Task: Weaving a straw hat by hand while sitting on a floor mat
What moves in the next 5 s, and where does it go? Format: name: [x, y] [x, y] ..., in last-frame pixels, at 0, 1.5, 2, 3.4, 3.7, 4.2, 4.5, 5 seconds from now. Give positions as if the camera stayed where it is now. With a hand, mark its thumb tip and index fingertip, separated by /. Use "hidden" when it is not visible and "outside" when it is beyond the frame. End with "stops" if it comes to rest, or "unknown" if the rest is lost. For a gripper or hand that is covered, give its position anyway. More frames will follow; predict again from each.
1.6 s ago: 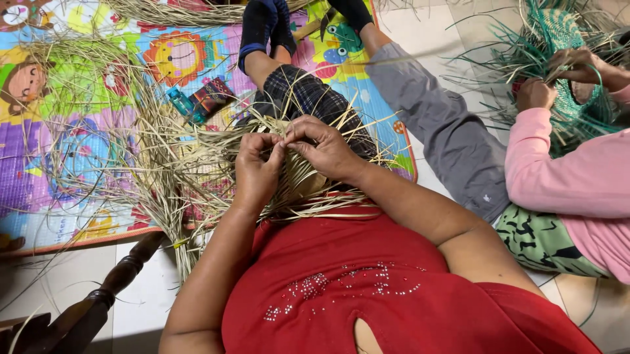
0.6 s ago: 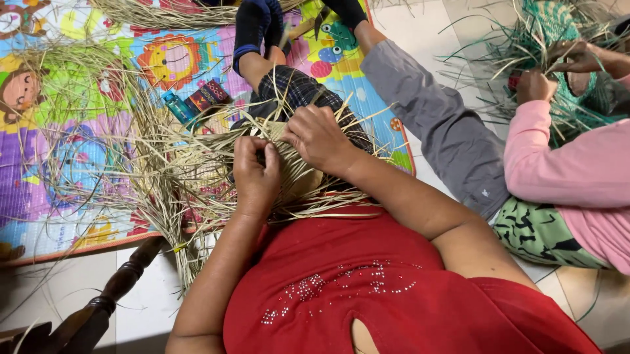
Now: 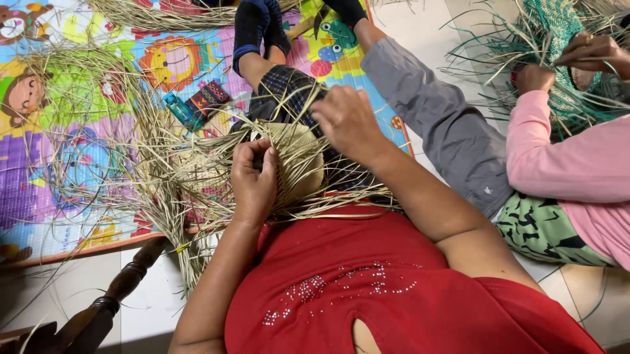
right hand: [313, 113]/[316, 107] [280, 137]/[285, 134] [276, 141]/[270, 137] [276, 140]/[273, 140] [278, 136]/[273, 138] [275, 137]/[274, 136] [275, 131]/[278, 133] [346, 94]/[347, 96]

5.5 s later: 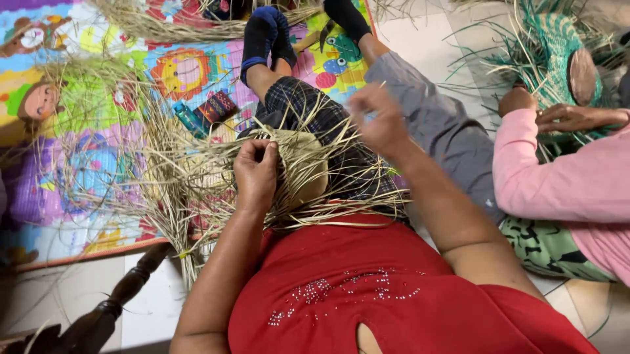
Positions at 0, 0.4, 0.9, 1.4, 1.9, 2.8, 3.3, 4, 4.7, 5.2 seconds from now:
left hand: [274, 146]/[274, 148] [278, 144]/[278, 145] [280, 144]/[279, 144] [282, 143]/[282, 146] [279, 147]/[280, 149] [267, 148]/[265, 149] [268, 142]/[265, 144] [292, 199]/[286, 200] [288, 206]/[284, 206] [282, 204]/[276, 207]
right hand: [350, 107]/[347, 105] [287, 132]/[283, 129] [283, 150]/[284, 147] [284, 146]/[287, 144] [278, 138]/[281, 144] [409, 106]/[422, 97] [307, 128]/[297, 147] [317, 184]/[318, 156] [379, 189]/[373, 183] [298, 191]/[291, 185]

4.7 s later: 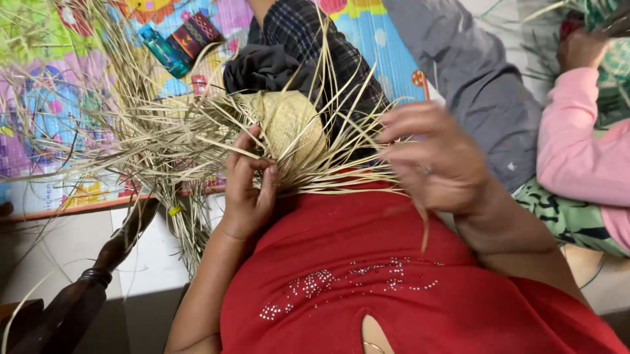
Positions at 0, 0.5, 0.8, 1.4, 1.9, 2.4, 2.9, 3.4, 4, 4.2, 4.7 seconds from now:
partly woven natural straw hat: [281, 133] [271, 128] [275, 130] [268, 134] [274, 131] [279, 130] [285, 132] [283, 129] [280, 131] [276, 130] [275, 132]
left hand: [276, 167]/[271, 168] [268, 169]/[262, 171] [233, 185]/[234, 178] [199, 205]/[184, 203] [194, 222]/[177, 209] [278, 173]/[269, 166] [278, 172]/[268, 167] [283, 170]/[281, 164] [282, 173]/[280, 166] [286, 172]/[280, 164] [280, 172]/[278, 163]
right hand: [388, 163]/[382, 159] [287, 154]/[278, 147] [286, 156]/[280, 149] [289, 156]/[281, 150] [293, 153]/[288, 147] [298, 152]/[291, 146] [341, 113]/[322, 94] [277, 168]/[281, 163] [274, 168]/[277, 165] [277, 181]/[283, 183] [286, 173]/[273, 169]

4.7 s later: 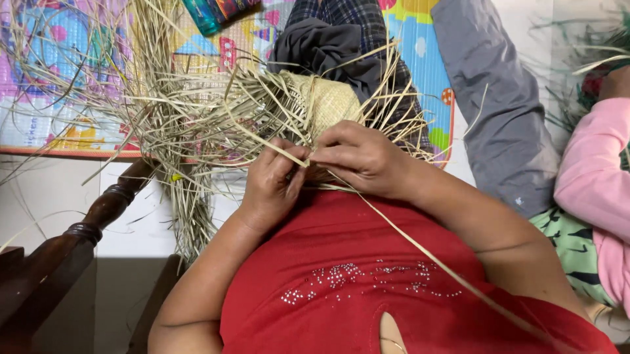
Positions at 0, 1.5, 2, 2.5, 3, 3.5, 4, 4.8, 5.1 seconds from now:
left hand: [308, 160]/[309, 151] [311, 164]/[305, 156] [310, 162]/[305, 155] [313, 159]/[313, 155] [306, 154]/[302, 155] [307, 158]/[310, 151] [309, 159]/[316, 154] [320, 162]/[321, 158] [309, 154]/[315, 149]
right hand: [322, 164]/[310, 157] [335, 171]/[316, 162] [338, 172]/[315, 160] [332, 167]/[311, 154] [407, 111]/[414, 116] [372, 147]/[357, 135] [316, 161]/[313, 149] [323, 168]/[325, 164] [357, 195]/[351, 197]

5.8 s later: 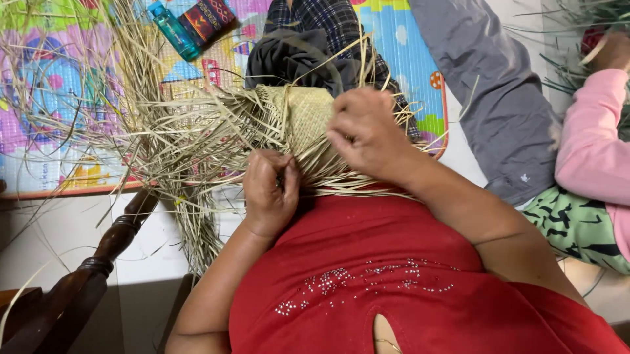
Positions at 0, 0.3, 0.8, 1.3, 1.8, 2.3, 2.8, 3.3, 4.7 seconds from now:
left hand: [289, 159]/[287, 165] [295, 160]/[287, 163] [293, 160]/[281, 153] [297, 161]/[285, 154] [297, 165]/[282, 155] [302, 168]/[289, 161] [300, 166]/[298, 160] stops
right hand: [326, 131]/[334, 134] [474, 67]/[476, 65] [312, 151]/[304, 142] [297, 159]/[292, 150] [295, 138]/[262, 118] [306, 147]/[297, 141] [311, 160]/[320, 154] [361, 111]/[362, 112] [312, 161]/[325, 155]

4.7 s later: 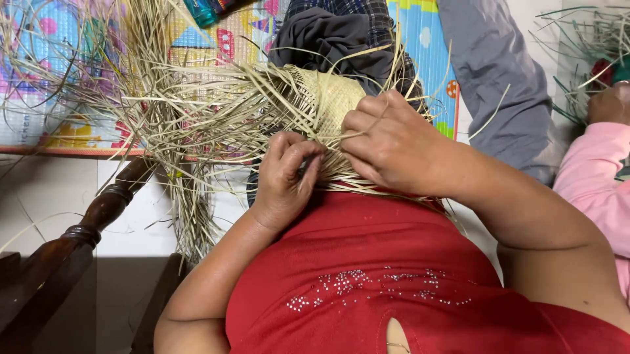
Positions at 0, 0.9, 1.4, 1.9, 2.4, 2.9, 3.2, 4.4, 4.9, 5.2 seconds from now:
partly woven natural straw hat: [324, 115] [331, 111] [333, 111] [338, 113] [343, 116] [343, 121] [340, 124] [328, 129] [324, 116] [326, 115]
left hand: [322, 152]/[321, 149] [325, 151]/[326, 137] [326, 141]/[323, 140] [323, 153]/[323, 151] [328, 151]/[325, 149] [330, 152]/[331, 150] [329, 156]/[330, 153] [323, 148]/[323, 146] [310, 136]/[300, 125] [312, 138]/[293, 115]
right hand: [341, 152]/[354, 148] [360, 175]/[361, 175] unknown

